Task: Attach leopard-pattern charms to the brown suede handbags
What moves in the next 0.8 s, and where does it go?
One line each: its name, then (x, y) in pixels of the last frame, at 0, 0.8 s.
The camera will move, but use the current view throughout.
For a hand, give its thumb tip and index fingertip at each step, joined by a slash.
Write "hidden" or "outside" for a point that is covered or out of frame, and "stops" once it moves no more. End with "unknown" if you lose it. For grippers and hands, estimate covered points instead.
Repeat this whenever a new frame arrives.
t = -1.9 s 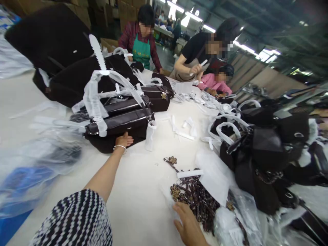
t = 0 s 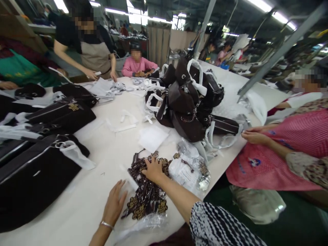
pile of leopard-pattern charms: (149, 186) (151, 200)
left hand: (126, 191)/(125, 182) (129, 201)/(132, 196)
right hand: (142, 171)/(146, 159) (183, 157)/(180, 157)

